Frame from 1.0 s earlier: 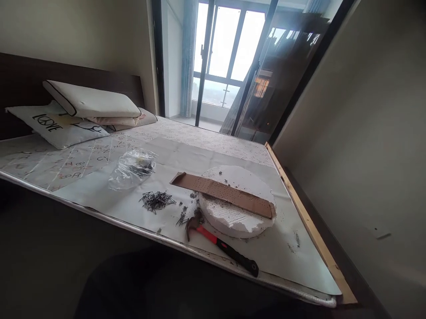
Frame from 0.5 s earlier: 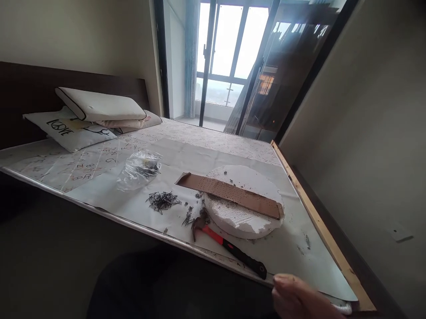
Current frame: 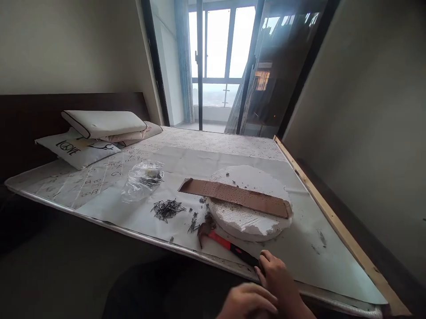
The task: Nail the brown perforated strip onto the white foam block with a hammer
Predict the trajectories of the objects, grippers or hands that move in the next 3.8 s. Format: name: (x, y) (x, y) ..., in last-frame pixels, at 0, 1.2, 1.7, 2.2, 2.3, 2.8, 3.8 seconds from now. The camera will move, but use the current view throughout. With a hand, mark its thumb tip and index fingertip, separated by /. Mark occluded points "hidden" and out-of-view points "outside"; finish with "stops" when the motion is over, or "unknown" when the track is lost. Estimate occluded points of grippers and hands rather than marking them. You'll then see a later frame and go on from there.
claw hammer with red and black handle: (232, 247) (233, 241) (235, 242) (233, 242) (232, 242) (231, 242) (263, 224)
right hand: (259, 265)/(256, 264) (259, 265)/(255, 251) (256, 263)/(250, 248) (263, 262)/(255, 255) (261, 262)/(254, 253) (256, 259)/(254, 256) (263, 256)/(268, 261)

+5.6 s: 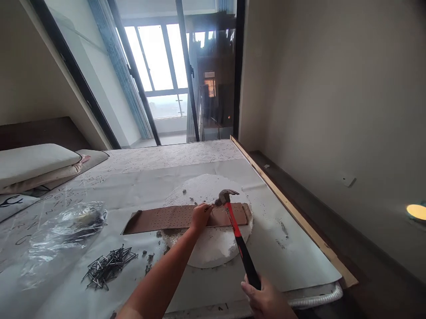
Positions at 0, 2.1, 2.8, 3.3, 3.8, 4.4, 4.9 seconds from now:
claw hammer with red and black handle: (239, 239) (238, 228) (231, 237) (227, 243) (234, 234) (234, 233) (239, 232)
small metal nail: (212, 206) (205, 208) (197, 208) (195, 212) hidden hidden hidden
left hand: (212, 207)/(214, 210) (205, 211)/(207, 207) (192, 203)/(195, 204) (191, 203)/(191, 206) (189, 227)/(191, 233) (148, 284)/(150, 288) (156, 261)/(157, 262)
right hand: (239, 279)/(245, 286) (240, 271)/(246, 273) unknown

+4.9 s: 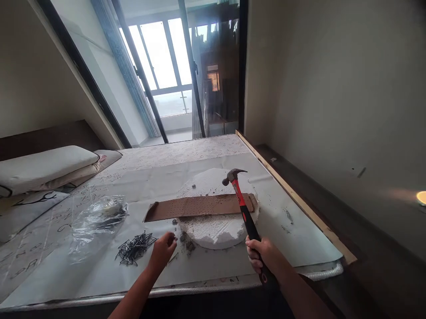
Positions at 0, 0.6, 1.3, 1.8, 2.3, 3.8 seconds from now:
claw hammer with red and black handle: (246, 214) (256, 214) (250, 213) (246, 213) (248, 215) hidden
small metal nail: (176, 238) (220, 195) (221, 197) (222, 197) (223, 200) hidden
left hand: (176, 240)/(176, 241) (223, 194)/(221, 198) (223, 195)/(223, 198) (224, 196)/(225, 199) (223, 198)/(224, 201) (215, 226)/(217, 229)
right hand: (244, 242)/(251, 246) (258, 245)/(262, 246) (255, 247)/(258, 248) (252, 250)/(255, 252) (254, 250)/(258, 253) unknown

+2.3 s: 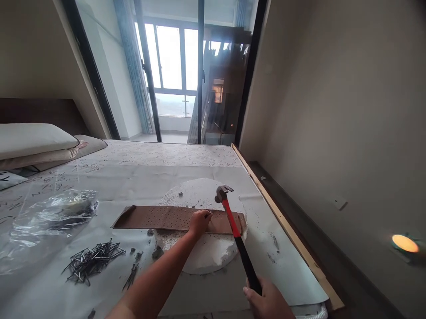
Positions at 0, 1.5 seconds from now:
left hand: (212, 213)/(212, 217) (198, 249)/(200, 252)

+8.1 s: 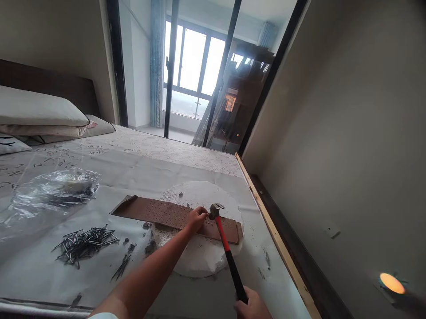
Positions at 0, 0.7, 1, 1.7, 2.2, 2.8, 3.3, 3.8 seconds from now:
claw hammer with red and black handle: hidden (231, 264) (231, 272) (236, 275) (236, 276) (229, 272) (236, 246) (256, 242)
small metal nail: hidden hidden hidden hidden hidden (133, 245) (196, 225) (219, 216)
left hand: (205, 216)/(207, 215) (141, 318)/outside (115, 288)/(120, 289) (116, 274)/(116, 275) (122, 272)/(121, 270) (130, 255)/(135, 249) (198, 227)/(195, 228) (221, 216)/(220, 219)

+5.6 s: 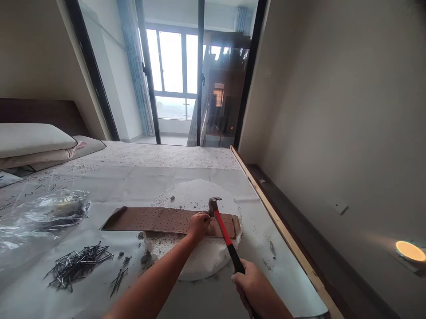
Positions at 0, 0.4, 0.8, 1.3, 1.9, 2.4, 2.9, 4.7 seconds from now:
claw hammer with red and black handle: (231, 247) (229, 248) (229, 249) (229, 252) (219, 254) (228, 246) (238, 241) (234, 244)
small metal nail: hidden hidden hidden hidden hidden (123, 266) (197, 218) (213, 217)
left hand: (211, 218)/(212, 224) (211, 220)/(212, 225) (210, 222)/(211, 225) (187, 224)/(191, 217) (110, 288)/(113, 288) (122, 274)/(125, 273) (200, 219)/(199, 225) (212, 218)/(212, 224)
right hand: (234, 278)/(235, 278) (233, 280)/(234, 278) (233, 281)/(234, 279) (230, 280)/(231, 277) (214, 275)/(217, 273) (223, 266)/(225, 264) (234, 261)/(235, 260) (236, 276)/(237, 277)

